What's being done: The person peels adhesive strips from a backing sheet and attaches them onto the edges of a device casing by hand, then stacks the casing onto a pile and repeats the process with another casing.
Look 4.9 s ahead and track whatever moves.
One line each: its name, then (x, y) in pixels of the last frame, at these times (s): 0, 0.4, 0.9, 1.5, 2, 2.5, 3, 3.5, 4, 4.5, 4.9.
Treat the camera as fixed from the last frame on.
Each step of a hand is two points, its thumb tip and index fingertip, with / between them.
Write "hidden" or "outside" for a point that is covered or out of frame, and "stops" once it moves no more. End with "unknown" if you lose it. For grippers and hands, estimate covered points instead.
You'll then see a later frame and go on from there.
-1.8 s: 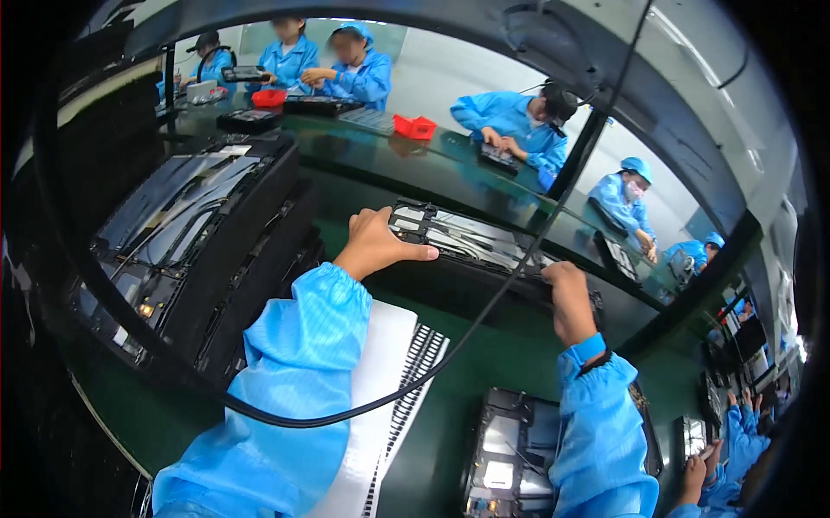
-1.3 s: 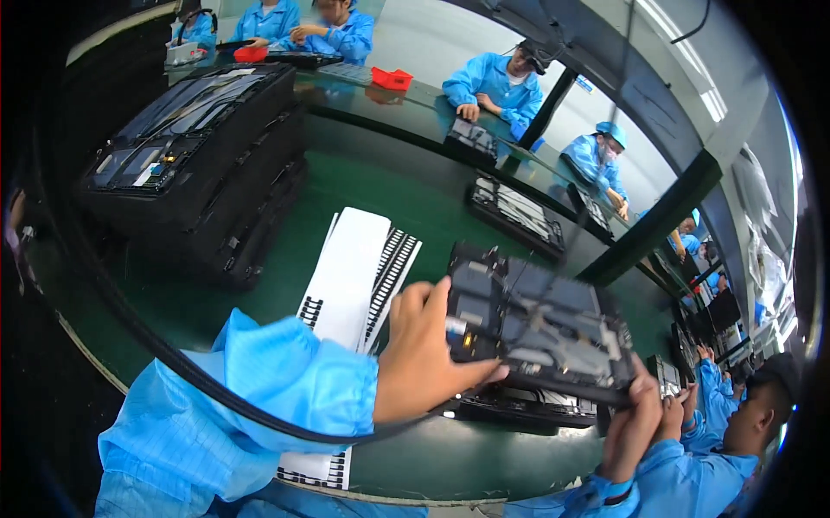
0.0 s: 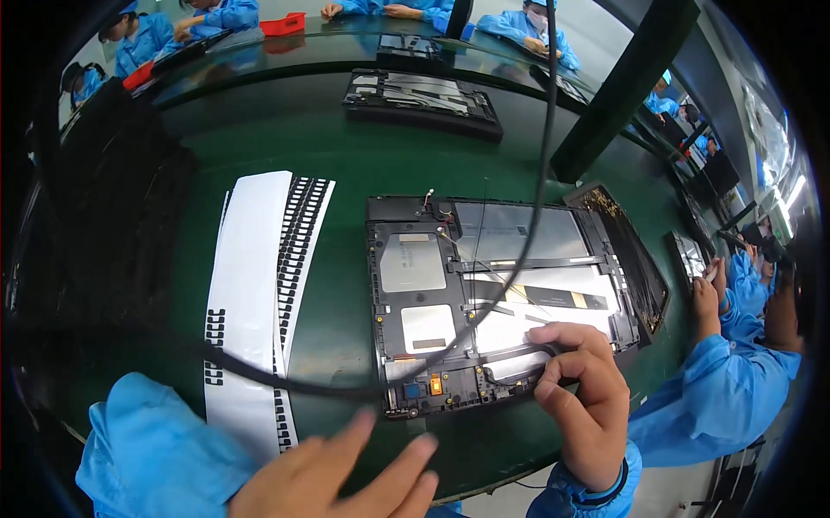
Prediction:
black device casing: (499, 298) (503, 292) (504, 296) (527, 296) (527, 296) (527, 296) (527, 296) (510, 294) (523, 297) stops
white backing sheet with black strips: (246, 311) (246, 311) (246, 311) (246, 311) (245, 359) (259, 314) (279, 335) (270, 283) stops
left hand: (391, 512)/(424, 483) (472, 423)/(510, 391) (503, 429)/(531, 390) (346, 487)/(373, 472) (270, 417)/(271, 367) (276, 402)/(263, 339) (265, 404)/(256, 352) (527, 437)/(560, 399) (567, 439)/(584, 390) (590, 419)/(600, 382) (585, 407)/(592, 381)
right hand: (547, 398)/(550, 396) (556, 402)/(563, 392) (543, 419)/(558, 395) (513, 467)/(519, 459) (298, 437)/(295, 430) (272, 368)/(286, 375) (301, 479)/(312, 473) (620, 376)/(621, 371) (612, 372)/(616, 367) (614, 378)/(623, 359) (602, 377)/(613, 364)

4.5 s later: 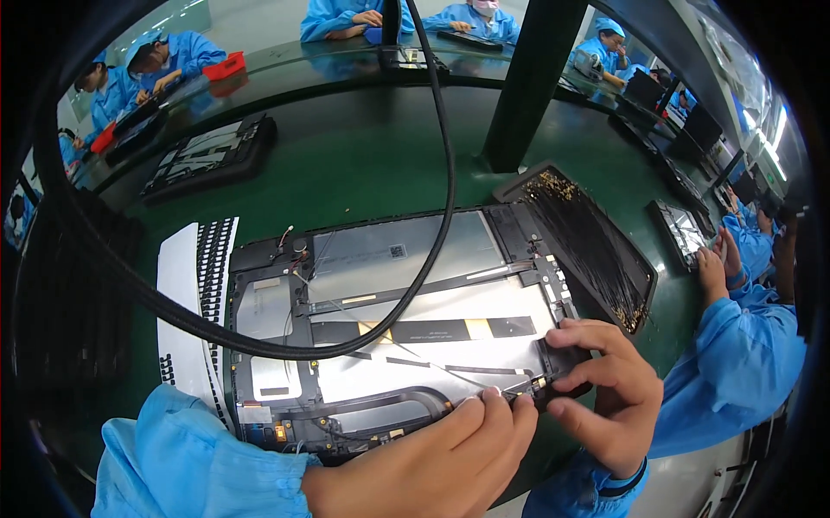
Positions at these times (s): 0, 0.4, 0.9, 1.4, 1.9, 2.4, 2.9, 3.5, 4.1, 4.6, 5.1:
black device casing: (402, 326) (407, 329) (393, 326) (411, 284) (47, 185) (47, 278) hidden hidden hidden hidden hidden
black device casing: (207, 157) (207, 157) (207, 157) (207, 157) (203, 157) (200, 157) (198, 158) (259, 148) (251, 139) (256, 94) (394, 299)
left hand: (502, 473)/(518, 426) (498, 458)/(509, 425) (481, 473)/(508, 433) (304, 355)/(255, 278) unknown
right hand: (553, 410)/(562, 387) (537, 409)/(549, 393) (546, 391)/(558, 372) (569, 321)/(580, 309) unknown

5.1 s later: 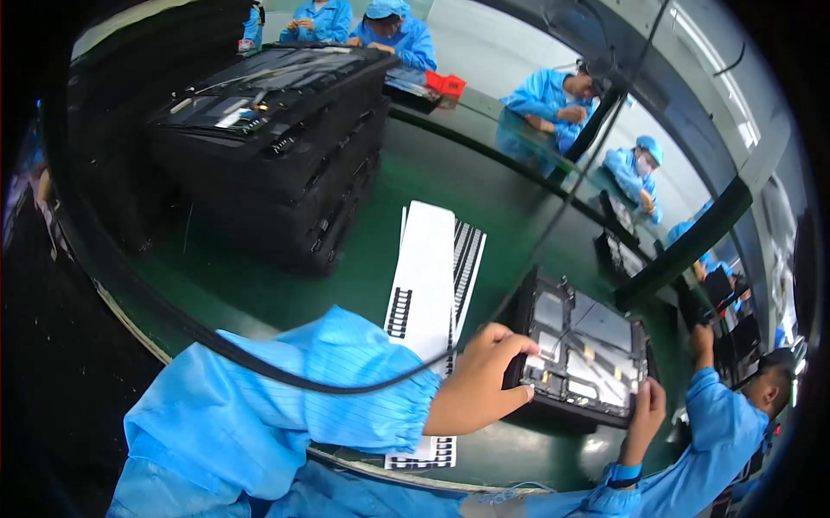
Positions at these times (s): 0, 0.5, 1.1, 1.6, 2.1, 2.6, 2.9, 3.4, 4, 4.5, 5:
white backing sheet with black strips: (421, 317) (427, 341) (419, 334) (419, 333) (427, 295) (427, 295) (427, 295) (427, 295) (427, 333) (416, 325) (431, 323)
small black adhesive strip: hidden hidden (405, 429) (557, 449) hidden hidden hidden hidden hidden hidden hidden
left hand: (524, 395)/(533, 354) (402, 413)/(432, 382) (396, 411)/(427, 381) (405, 415)/(435, 390) (531, 432)/(542, 424) (555, 429)/(568, 420) (560, 439)/(563, 427) (551, 434)/(561, 422) (393, 417)/(421, 399) (386, 403)/(408, 384) (397, 414)/(423, 398)
right hand: (645, 386)/(646, 378) (424, 448)/(429, 444) (401, 437)/(412, 435) (563, 455)/(570, 454) (594, 427)/(599, 423) (595, 422)/(600, 420) (596, 430)/(605, 421) (588, 423)/(599, 416) (413, 451)/(421, 448) (389, 430)/(398, 424) (582, 465)/(588, 462)

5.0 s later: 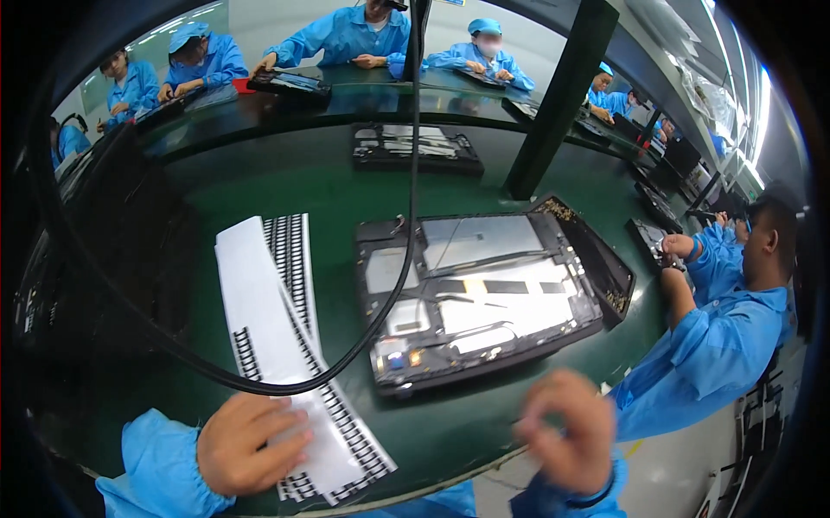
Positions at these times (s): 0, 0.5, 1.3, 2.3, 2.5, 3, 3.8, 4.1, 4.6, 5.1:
black device casing: (477, 295) (485, 281) (491, 269) (493, 272) (502, 272) (497, 279) (498, 245) (273, 96) (66, 209) (85, 212)
white backing sheet with black strips: (272, 356) (273, 340) stops
left hand: (299, 456)/(306, 434) (507, 407)/(529, 383) (554, 386)/(567, 352) (549, 381)/(555, 354) (562, 383)/(566, 351) (559, 380)/(564, 354) (442, 285)/(366, 212) (124, 213)/(106, 141) (38, 326)/(33, 334) (32, 322)/(30, 309)
right hand: (524, 433)/(532, 425) (586, 344)/(589, 339) (582, 347)/(588, 341) (577, 351)/(583, 333) (582, 353)/(588, 337) (573, 357)/(573, 341) (595, 276)/(588, 265) (506, 58)/(479, 40) (137, 73)/(137, 73) (153, 87)/(150, 101)

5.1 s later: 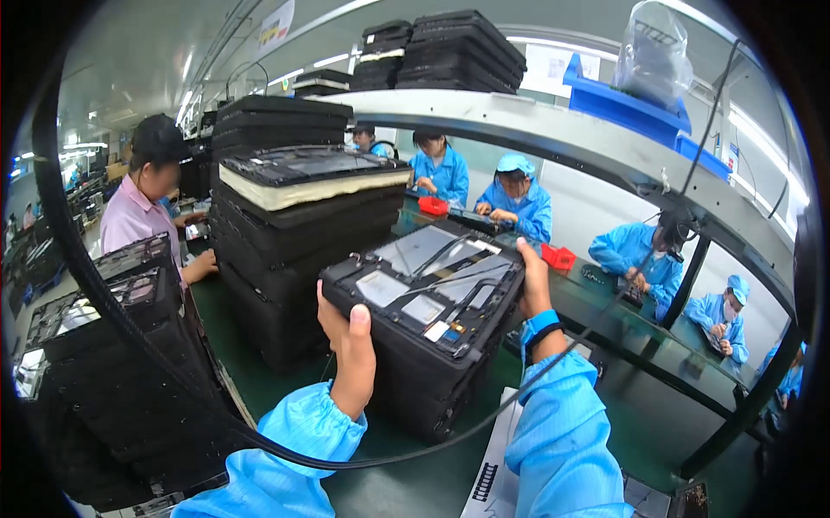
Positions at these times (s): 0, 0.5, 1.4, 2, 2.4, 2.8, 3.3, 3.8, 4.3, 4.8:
black device casing: (428, 282) (422, 289) (442, 286) (442, 286) (442, 286) (442, 286) (442, 286) (469, 250) (516, 244) (527, 245)
black device casing: hidden (554, 350) (562, 375) (636, 350) (651, 509) (658, 499) outside outside (640, 509) (637, 511)
stack of black casings: (421, 369) (421, 369) (421, 369) (421, 369) (421, 369) (421, 369) (421, 369) (460, 324) (506, 307) (519, 306)
left hand: (354, 309)/(329, 281) (346, 310)/(336, 279) (543, 372)/(519, 350) (586, 333)/(566, 313) (619, 500)/(616, 463) (610, 506)/(613, 471) (395, 451)/(375, 414) (395, 317)/(379, 318) (440, 275)/(452, 278) (454, 303)/(456, 307)
right hand: (518, 239)/(506, 244) (519, 361)/(533, 350) (587, 387)/(606, 391) (688, 353)/(687, 367) outside unknown

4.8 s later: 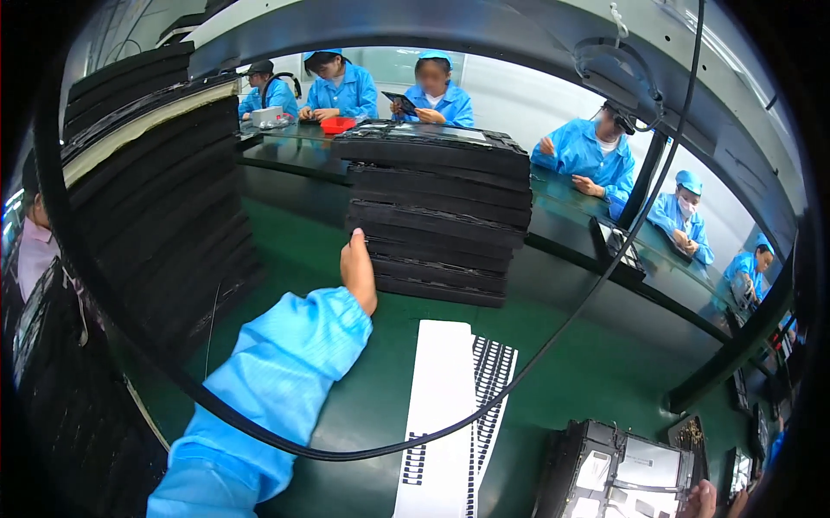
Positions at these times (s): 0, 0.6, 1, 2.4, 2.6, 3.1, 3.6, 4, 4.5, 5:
black device casing: (434, 142) (413, 139) (413, 139) hidden hidden hidden hidden hidden hidden hidden
black device casing: (625, 477) (627, 497) (627, 497) (620, 499) (619, 502) stops
stack of black casings: (434, 220) (408, 224) stops
white backing sheet with black strips: (438, 434) (438, 434) (450, 464) (444, 443) (444, 443) (444, 443) (444, 443) (444, 443) (444, 443) (434, 479)
left hand: (351, 230)/(361, 233) (408, 282)/(407, 260) outside/(435, 488) outside outside outside outside outside outside outside

